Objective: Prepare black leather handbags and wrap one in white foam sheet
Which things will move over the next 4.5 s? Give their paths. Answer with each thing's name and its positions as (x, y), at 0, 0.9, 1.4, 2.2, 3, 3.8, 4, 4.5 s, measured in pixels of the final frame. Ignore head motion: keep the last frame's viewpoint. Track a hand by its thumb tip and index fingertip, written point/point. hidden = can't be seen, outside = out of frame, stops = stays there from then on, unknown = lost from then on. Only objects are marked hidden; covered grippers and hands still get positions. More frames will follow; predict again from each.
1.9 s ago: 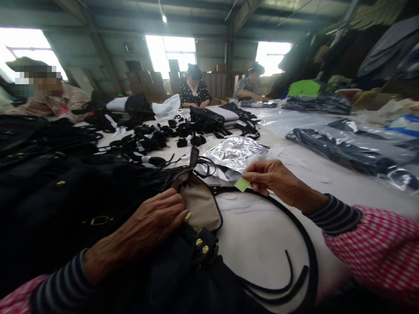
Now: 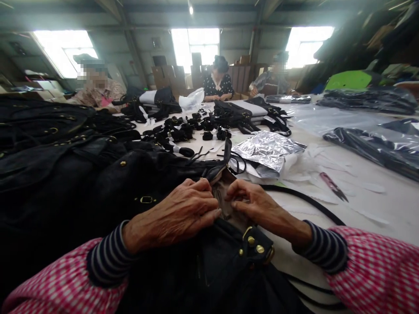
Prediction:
black leather handbag with tan lining: (213, 262) (208, 266) (214, 254) (209, 242) (216, 235) (213, 250) (214, 260) (213, 256)
left hand: (221, 215)/(211, 223) (215, 208)/(214, 209) (218, 193)/(212, 196) (214, 190)/(215, 190) (218, 184)/(218, 192) (215, 185)/(212, 190) (210, 182)/(210, 185) (206, 182)/(206, 185)
right hand: (235, 209)/(228, 200) (232, 220)/(234, 222) (228, 219)/(223, 217) (220, 190)/(218, 188) outside/(412, 238) (334, 187)/(329, 189) (254, 186)/(254, 191) (228, 192)/(229, 198)

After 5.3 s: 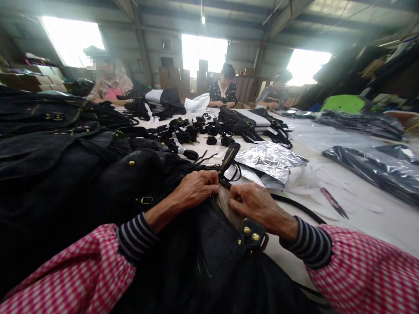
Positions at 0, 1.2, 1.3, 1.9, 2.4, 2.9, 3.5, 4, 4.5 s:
black leather handbag with tan lining: (223, 257) (229, 233) (232, 230) (230, 210) (225, 239) (221, 219) (218, 205) (233, 285) (235, 277)
coiled black strap with white wrap: hidden hidden hidden hidden hidden hidden (236, 124) (319, 255) (303, 249)
black leather tassel: hidden hidden hidden hidden hidden hidden hidden (276, 210) (266, 207)
left hand: (217, 189)/(215, 192) (237, 188)/(232, 192) (241, 185)/(233, 189) (245, 189)/(240, 199) (237, 204)/(233, 205) (237, 215)/(232, 215) (238, 204)/(230, 207) (242, 196)/(235, 204) (240, 196)/(233, 203)
right hand: (233, 201)/(235, 206) (235, 193)/(237, 186) (237, 193)/(239, 187) (243, 182)/(246, 181) (240, 169)/(243, 169) unknown

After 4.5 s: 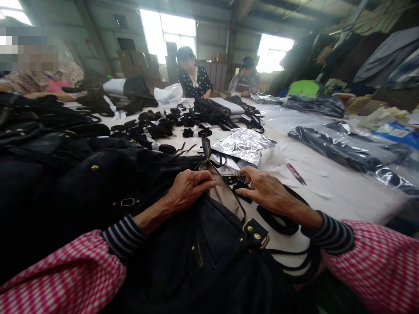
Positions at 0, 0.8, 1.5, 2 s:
black leather handbag with tan lining: (216, 253) (211, 245) (207, 253) (210, 244)
black leather tassel: (240, 188) (227, 188) (218, 183) (214, 185)
right hand: (238, 190)/(240, 178) (228, 171)/(234, 175) (222, 164)/(224, 168) (214, 179)/(213, 179)

